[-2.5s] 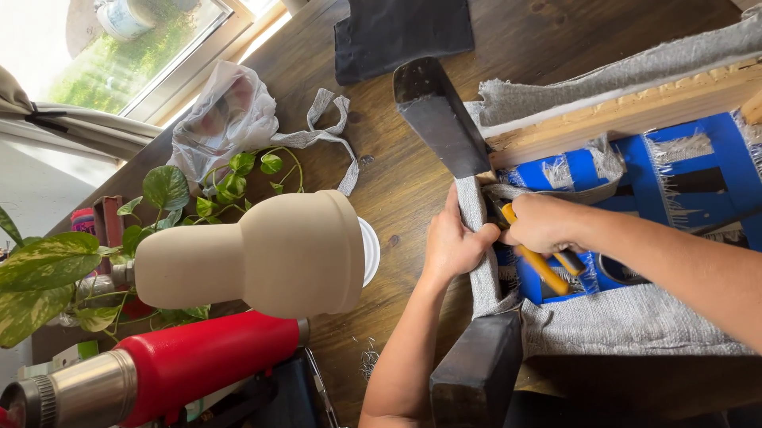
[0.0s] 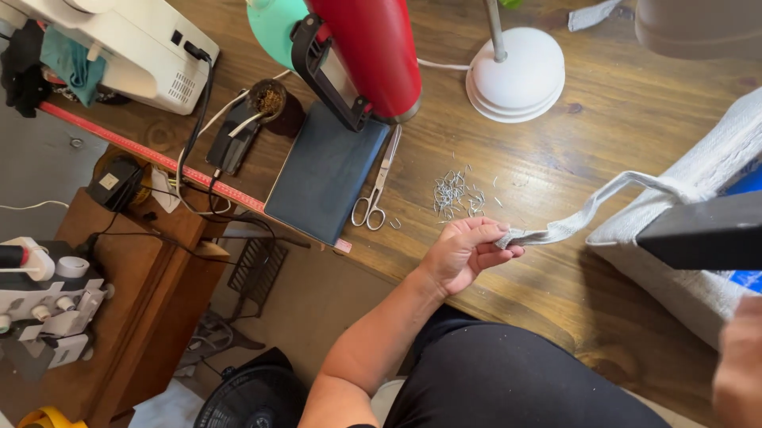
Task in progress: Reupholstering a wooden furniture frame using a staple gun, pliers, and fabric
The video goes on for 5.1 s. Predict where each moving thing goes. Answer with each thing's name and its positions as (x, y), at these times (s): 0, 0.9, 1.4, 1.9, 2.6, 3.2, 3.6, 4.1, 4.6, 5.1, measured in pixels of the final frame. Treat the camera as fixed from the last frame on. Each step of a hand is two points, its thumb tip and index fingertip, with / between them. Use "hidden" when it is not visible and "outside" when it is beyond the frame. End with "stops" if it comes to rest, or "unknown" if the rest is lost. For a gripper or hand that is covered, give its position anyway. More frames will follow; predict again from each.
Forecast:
grey fabric strip: (586, 212) (542, 251) (531, 265) (526, 268) (531, 256) (538, 246) (526, 266) (499, 259) (471, 255) (479, 265)
left hand: (504, 229)/(507, 231) (509, 234)/(510, 238) (515, 243)/(518, 240) (517, 240)/(518, 241) (521, 238)/(516, 236) (523, 246)/(521, 240) (521, 248)/(510, 230) (502, 232)/(504, 226) (476, 227)/(473, 228) (487, 225)/(488, 225)
right hand: (710, 317)/(694, 314) (527, 254)/(524, 228) (537, 255)/(529, 247) (534, 250)/(527, 248) (540, 239)/(540, 239) (539, 239)/(539, 235) (540, 241)/(540, 240) (538, 248)/(538, 254) (498, 207)/(499, 215) (505, 221)/(508, 217)

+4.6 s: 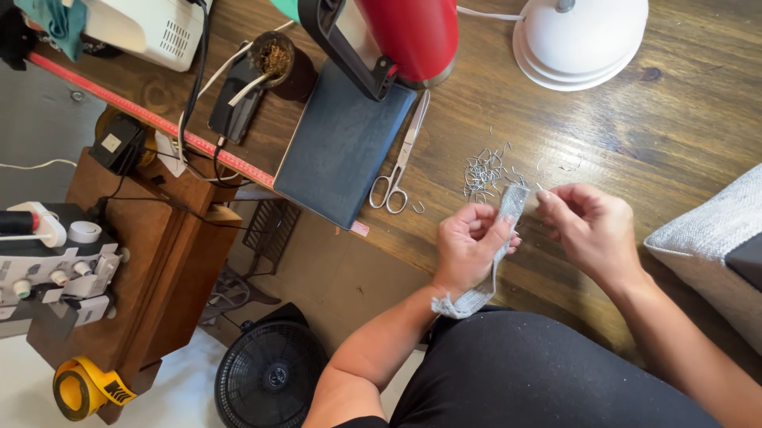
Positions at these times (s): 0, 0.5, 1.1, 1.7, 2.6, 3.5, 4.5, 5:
grey fabric strip: (500, 244) (511, 255) (523, 237) (524, 250) (537, 235) (534, 226) (539, 233) (546, 239)
left hand: (512, 221)/(508, 221) (526, 220)/(526, 218) (532, 221)/(528, 230) (540, 228)/(536, 220) (541, 230)/(543, 216) (541, 234)/(531, 202) (541, 239)/(535, 218) (552, 250)/(557, 238)
right hand: (540, 197)/(540, 206) (550, 218)/(554, 214) (550, 238)/(539, 225) (550, 241)/(559, 224) (558, 235)/(559, 223) (566, 232)/(550, 226) (568, 250)/(560, 242) (571, 243)/(567, 245)

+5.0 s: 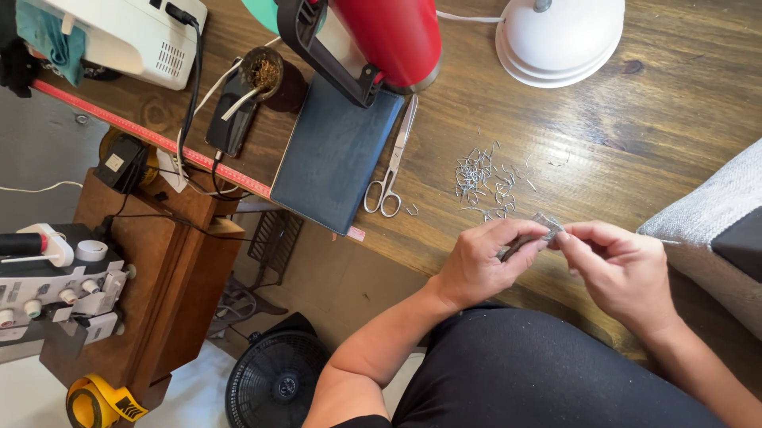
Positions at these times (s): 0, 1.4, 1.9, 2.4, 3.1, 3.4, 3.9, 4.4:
grey fabric strip: (536, 234) (535, 255) (584, 246) (602, 269) (630, 292) (637, 295) (602, 250) (569, 196)
pile of metal staples: (480, 178) (480, 178) (480, 178) (480, 178) (491, 156) (489, 151) (481, 158) (481, 158)
left hand: (541, 245)/(545, 233) (526, 229)/(526, 226) (487, 216)/(488, 218) (443, 240)/(414, 204) (582, 183)/(588, 140) (571, 210)/(570, 145) (604, 285)/(597, 210) (514, 251)/(535, 258)
right hand: (562, 238)/(558, 239) (546, 242)/(552, 230) (584, 231)/(578, 215) (601, 260)/(607, 246) (626, 277)/(633, 264) (627, 278)/(635, 266) (596, 234)/(591, 212) (612, 125)/(626, 113)

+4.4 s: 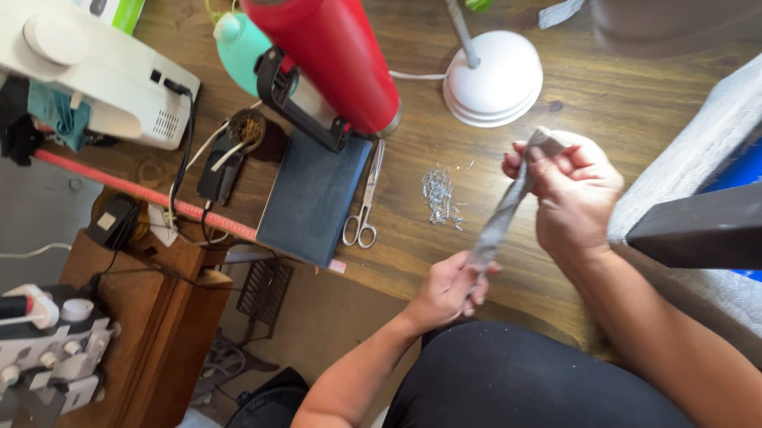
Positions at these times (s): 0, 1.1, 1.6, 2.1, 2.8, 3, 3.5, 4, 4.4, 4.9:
upholstered wooden stool with black legs: (702, 214) (702, 214) (702, 214) outside outside outside stops
grey fabric strip: (506, 208) (624, 51) stops
left hand: (475, 265)/(495, 270) (677, 123)/(675, 81) (602, 200)/(606, 186) (639, 189)/(648, 169) (711, 181)/(735, 72) (713, 127)/(738, 73) (738, 154)/(725, 102) (725, 187)/(718, 126) (737, 174)/(705, 162) (657, 244)/(655, 199)

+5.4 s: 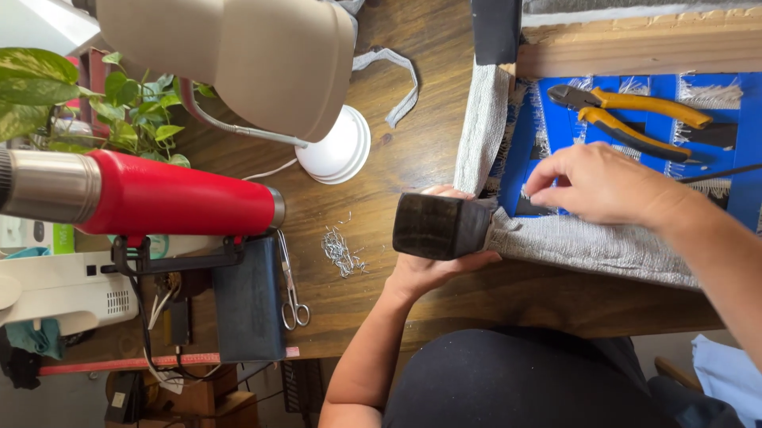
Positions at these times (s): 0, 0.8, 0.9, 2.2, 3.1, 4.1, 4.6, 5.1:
upholstered wooden stool with black legs: (625, 143) (591, 134) (589, 137) (571, 142) (581, 151) (608, 170) (598, 167) (597, 137)
black-handled staple lifter tool: (702, 177) (702, 177) (600, 183) (646, 182) (507, 389) (434, 341) (412, 322) (434, 278)
left hand: (493, 259)/(470, 201) (469, 229)/(456, 204) (469, 227)/(456, 204) (466, 231)/(436, 166) (420, 221)/(445, 168) (439, 211)/(462, 145) (458, 221)/(467, 157) (441, 222)/(467, 164)
right hand: (531, 201)/(523, 195) (587, 153)/(629, 120) (603, 146)/(656, 121) (730, 186)/(725, 162) (545, 397)/(543, 339) (451, 367)/(498, 288) (441, 358)/(483, 279) (426, 349)/(476, 277)

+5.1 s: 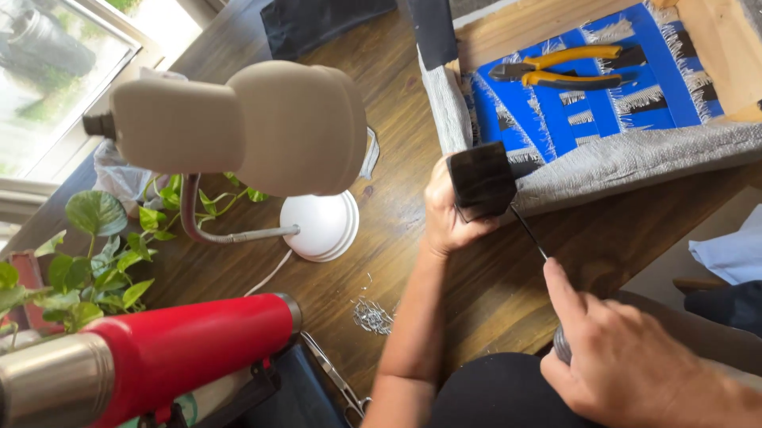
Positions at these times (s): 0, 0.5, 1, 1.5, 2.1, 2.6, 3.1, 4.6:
upholstered wooden stool with black legs: (589, 86) (607, 94) (605, 100) (600, 99) (584, 103) (589, 105) (552, 93) (548, 85)
black-handled staple lifter tool: (545, 262) (546, 271) (527, 277) (526, 272) (616, 308) (736, 286) outside (746, 246)
left hand: (495, 224)/(483, 167) (515, 243)/(514, 208) (510, 228)/(511, 201) (517, 219)/(517, 177) (643, 229)/(607, 165) (568, 238)/(570, 143) (616, 210)/(559, 190) (588, 177)/(591, 194)
right hand: (552, 358)/(551, 260) (547, 359)/(550, 266) (519, 332)/(534, 284) (506, 315)/(535, 282) (594, 327)/(622, 269) (726, 329)/(735, 259) outside outside/(751, 239)

